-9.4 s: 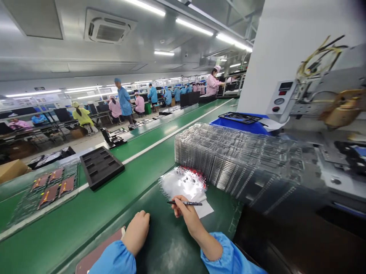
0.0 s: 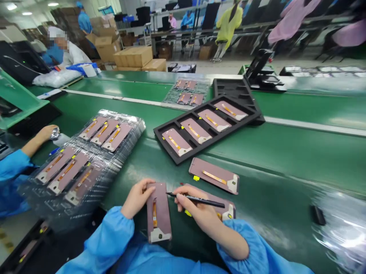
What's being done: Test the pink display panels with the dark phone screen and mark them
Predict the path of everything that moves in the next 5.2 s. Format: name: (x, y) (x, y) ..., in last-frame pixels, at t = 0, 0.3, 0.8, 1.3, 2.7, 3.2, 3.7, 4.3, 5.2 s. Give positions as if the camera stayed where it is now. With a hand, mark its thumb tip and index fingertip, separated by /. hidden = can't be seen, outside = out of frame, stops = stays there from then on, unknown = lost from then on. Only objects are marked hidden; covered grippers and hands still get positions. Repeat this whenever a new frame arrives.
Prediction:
black marker pen: (196, 200) (186, 200) (179, 215) (175, 214) (191, 223) (189, 226) (206, 222) (201, 207) (176, 214)
pink display panel: (158, 212) (159, 222) (159, 222) (159, 224) (160, 219) (160, 219) (160, 219) hidden hidden
pink display panel: (177, 142) (177, 142) (177, 142) (177, 142) (177, 142) (179, 143) (163, 145) (164, 219) (164, 220)
left hand: (156, 188)/(156, 185) (147, 194)/(151, 191) (155, 212)/(159, 207) (157, 211)/(157, 205) (155, 178)/(155, 175) (175, 130)/(170, 130) (157, 131)/(155, 125) (161, 199)/(161, 191) (157, 210)/(158, 204)
right hand: (177, 195)/(172, 198) (169, 194)/(170, 197) (165, 207)/(167, 215) (161, 208)/(163, 214) (175, 209)/(175, 213) (174, 214)/(173, 216) (187, 209)/(186, 215) (183, 199)/(184, 207) (162, 206)/(164, 211)

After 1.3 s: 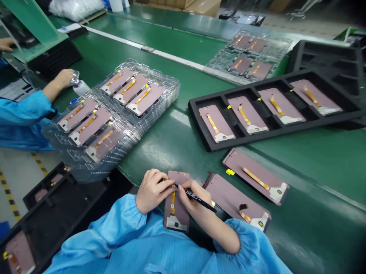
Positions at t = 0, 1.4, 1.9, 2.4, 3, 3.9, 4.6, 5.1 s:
black marker pen: (196, 198) (224, 218) (216, 218) (249, 226) (241, 206) (199, 199) (198, 198) (220, 220)
pink display panel: (216, 123) (216, 123) (215, 122) (207, 118) (181, 198) (181, 198) (181, 198) (181, 193)
left hand: (174, 188)/(175, 182) (181, 156)/(181, 152) (216, 102)/(208, 101) (206, 95)/(203, 86) (181, 178)/(182, 170) (174, 186)/(176, 181) (174, 186)/(176, 181) (225, 113)/(229, 109)
right hand: (181, 187)/(182, 193) (203, 196)/(203, 201) (199, 200)/(198, 202) (222, 203)/(219, 209) (217, 189)/(214, 197) (183, 186)/(183, 190) (183, 186)/(182, 191) (202, 202)/(203, 206)

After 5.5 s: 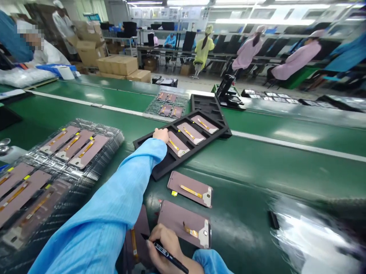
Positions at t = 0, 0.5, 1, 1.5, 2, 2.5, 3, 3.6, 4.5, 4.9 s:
black marker pen: (166, 254) (163, 254) (163, 260) (165, 260) (193, 251) (164, 253) (155, 245) (153, 242) (158, 260) (166, 273)
pink display panel: (177, 144) (178, 139) (141, 159) (150, 159) (133, 234) (135, 252) (138, 251) (137, 251) (135, 255) (135, 255)
pink display panel: hidden hidden hidden hidden (152, 167) (152, 167) (152, 167) (152, 167) (152, 167) (142, 173)
left hand: (171, 135)/(169, 133) (171, 127)/(170, 127) (141, 137)/(137, 137) (150, 139)/(148, 140) (135, 196)/(136, 195) (123, 227)/(125, 228) (134, 239)/(136, 229) (134, 238)/(136, 228) (144, 167)/(138, 164) (142, 168)/(139, 169)
right hand: (149, 244)/(150, 244) (148, 245)/(148, 248) (149, 249)/(149, 255) (150, 248)/(150, 253) (172, 237)/(173, 249) (146, 241)/(148, 250) (140, 235)/(141, 242) (139, 234)/(141, 240) (143, 246)/(143, 252) (151, 256)/(150, 264)

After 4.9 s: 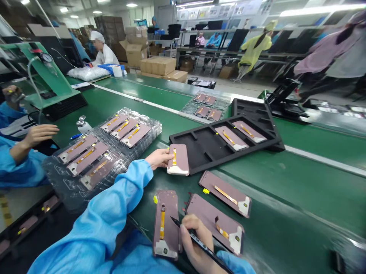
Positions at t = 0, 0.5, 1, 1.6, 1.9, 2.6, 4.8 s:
black marker pen: (200, 244) (237, 244) (194, 228) (183, 218) (184, 219) (201, 228) (271, 249)
pink display panel: (178, 160) (166, 225) (167, 224) (167, 224) (167, 224) (167, 223) hidden
left hand: (179, 155)/(175, 156) (165, 220)/(159, 217) (164, 209)/(166, 207) (165, 209)/(166, 205) (165, 210)/(166, 206) (152, 219)/(152, 205) (152, 162)/(148, 154)
right hand: (186, 226)/(185, 231) (212, 221)/(212, 227) (178, 214)/(179, 221) (170, 208)/(171, 214) (170, 209)/(171, 214) (187, 218)/(186, 232) (247, 231)/(236, 227)

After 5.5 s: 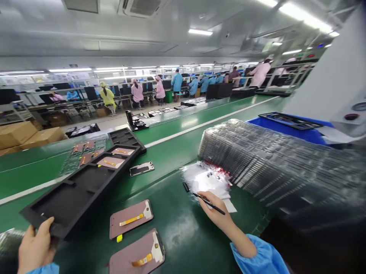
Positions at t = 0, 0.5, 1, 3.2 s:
black foam tray: (105, 165) (110, 147) (126, 149) (126, 149)

